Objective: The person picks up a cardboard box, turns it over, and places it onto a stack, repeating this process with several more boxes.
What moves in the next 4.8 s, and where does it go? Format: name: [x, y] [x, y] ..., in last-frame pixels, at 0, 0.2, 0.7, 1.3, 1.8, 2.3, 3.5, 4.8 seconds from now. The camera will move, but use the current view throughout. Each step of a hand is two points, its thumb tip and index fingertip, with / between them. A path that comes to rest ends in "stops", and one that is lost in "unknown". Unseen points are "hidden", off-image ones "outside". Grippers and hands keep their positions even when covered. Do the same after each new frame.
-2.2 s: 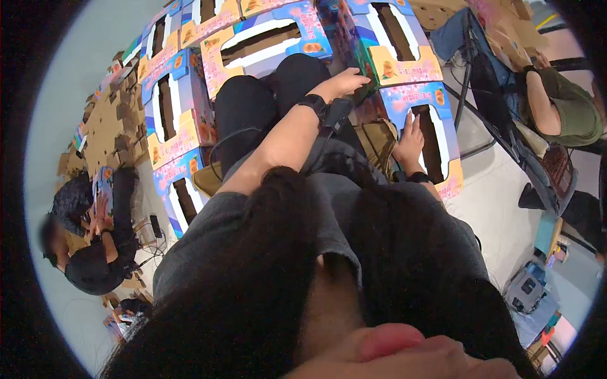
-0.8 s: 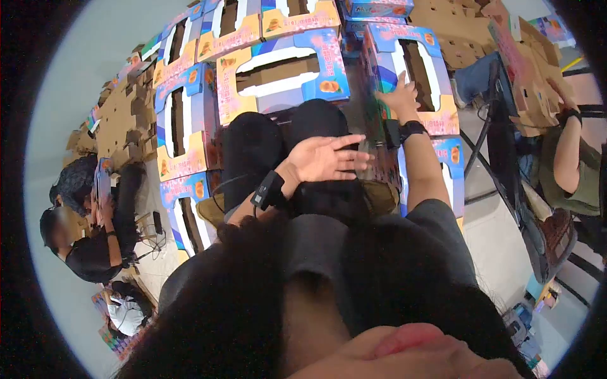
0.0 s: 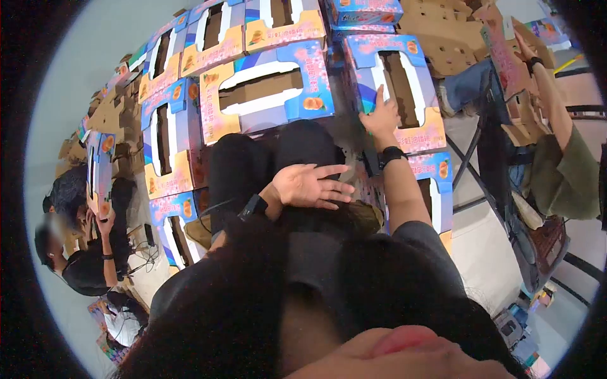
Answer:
blue and orange peach-print cardboard box: [100, 172] [100, 172] [100, 172] [100, 172] [132, 228] [140, 204] [135, 218] [102, 275]
left hand: [316, 163]/[348, 170] [315, 163]/[349, 170] [312, 159]/[348, 166] [216, 155]/[239, 138] [143, 217]/[134, 222] [165, 207]/[173, 208] [148, 208]/[153, 198] [150, 242]/[154, 223]
right hand: [363, 114]/[384, 85] [362, 116]/[382, 86] [358, 114]/[383, 85] [287, 121]/[284, 90] [253, 153]/[244, 127] [261, 153]/[255, 137] [262, 159]/[261, 147] [256, 195]/[257, 140]

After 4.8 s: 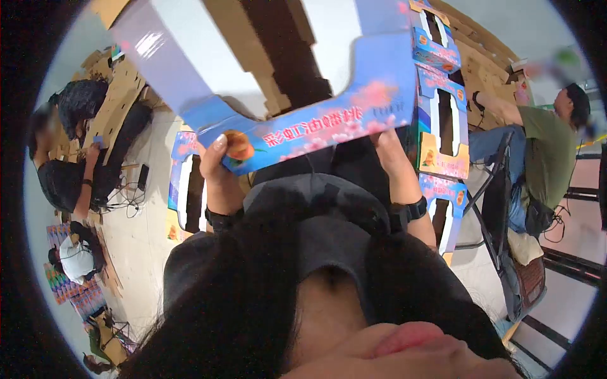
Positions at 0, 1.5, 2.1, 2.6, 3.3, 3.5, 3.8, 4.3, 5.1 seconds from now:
blue and orange peach-print cardboard box: [275, 66] [326, 84] [417, 84] [436, 129] [386, 99] [249, 39] [316, 78] [344, 104] [469, 118]
left hand: [220, 140]/[230, 125] [274, 124]/[260, 100] [242, 71]/[232, 57] [334, 152]/[209, 45] [301, 133]/[250, 75] [233, 89]/[200, 68] [208, 87]/[237, 70] [242, 104]/[265, 95] [453, 151]/[441, 143]
right hand: [375, 137]/[370, 103] [413, 153]/[403, 137] [483, 183]/[477, 164] [481, 239]/[531, 207] [421, 215]/[534, 205] [444, 165]/[520, 137] [429, 156]/[451, 112] [464, 198]/[476, 127] [501, 177]/[492, 168]

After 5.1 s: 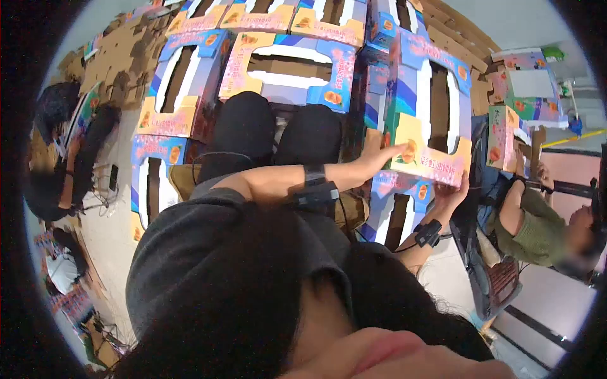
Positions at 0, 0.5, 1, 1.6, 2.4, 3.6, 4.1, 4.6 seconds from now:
blue and orange peach-print cardboard box: [430, 109] [405, 111] stops
left hand: [404, 148]/[394, 137] [399, 144]/[387, 131] [393, 147]/[375, 138] [393, 151]/[392, 144] [394, 160]/[396, 154] [154, 148]/[145, 138] [195, 144]/[178, 120] [190, 137]/[175, 120]
right hand: [467, 174]/[457, 163] [447, 155]/[438, 152] [426, 154]/[426, 166] [422, 153]/[424, 168] [423, 153]/[424, 165] [307, 91]/[317, 82] [292, 101]/[301, 91] [286, 101]/[296, 93]

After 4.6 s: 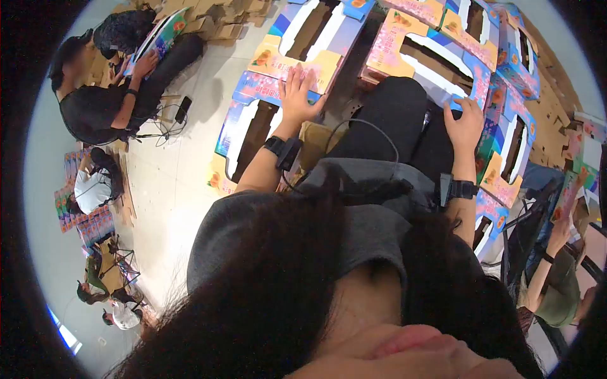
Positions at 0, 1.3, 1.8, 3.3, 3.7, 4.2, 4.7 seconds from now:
left hand: [325, 96]/[313, 71] [325, 95]/[306, 73] [272, 57]/[253, 52] [273, 60]/[249, 58] [274, 59]/[250, 57] [255, 67]/[229, 64] [242, 121]/[224, 124]
right hand: [448, 105]/[458, 101] [450, 105]/[458, 101] [340, 56]/[349, 46] [303, 94]/[319, 64] [299, 94]/[319, 64] [313, 95]/[328, 63] [387, 92]/[389, 78]

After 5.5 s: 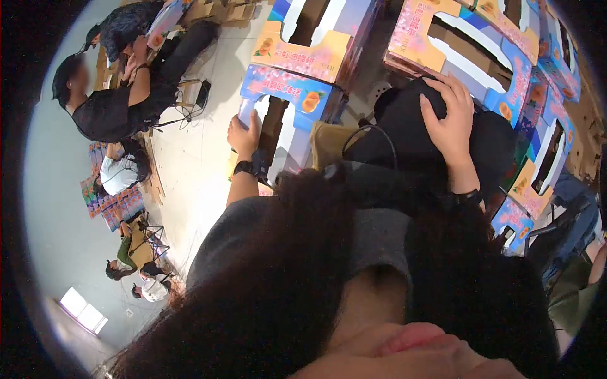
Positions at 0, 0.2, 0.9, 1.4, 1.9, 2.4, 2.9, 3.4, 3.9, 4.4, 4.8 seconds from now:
left hand: [255, 113]/[238, 115] [256, 112]/[238, 114] [203, 177]/[201, 188] unknown
right hand: [426, 98]/[430, 82] [427, 96]/[431, 81] [429, 94]/[432, 82] [429, 85]/[430, 70] [438, 82]/[438, 68] [426, 85]/[426, 70] [425, 85]/[424, 69] [428, 86]/[428, 70] [423, 86]/[428, 69] [466, 144]/[469, 124] [481, 148]/[481, 138]

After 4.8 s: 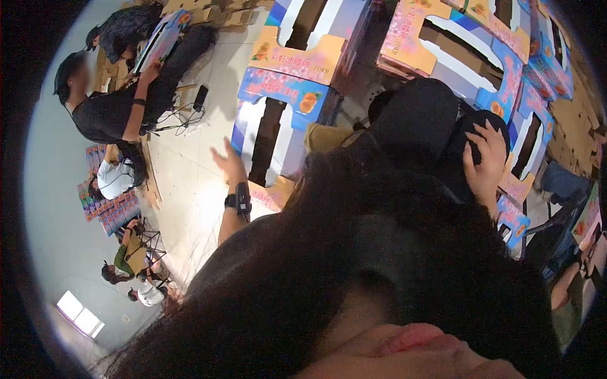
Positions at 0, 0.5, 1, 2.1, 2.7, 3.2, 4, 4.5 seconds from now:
left hand: [228, 139]/[212, 147] [309, 116]/[291, 85] [304, 78]/[284, 52] [409, 54]/[399, 14] [427, 63]/[398, 16] [423, 64]/[424, 11] [426, 58]/[464, 27] [418, 56]/[408, 15]
right hand: [472, 144]/[473, 135] [472, 139]/[471, 129] [471, 142]/[471, 134] [490, 105]/[518, 96] [476, 100]/[513, 90] [479, 100]/[515, 81] unknown

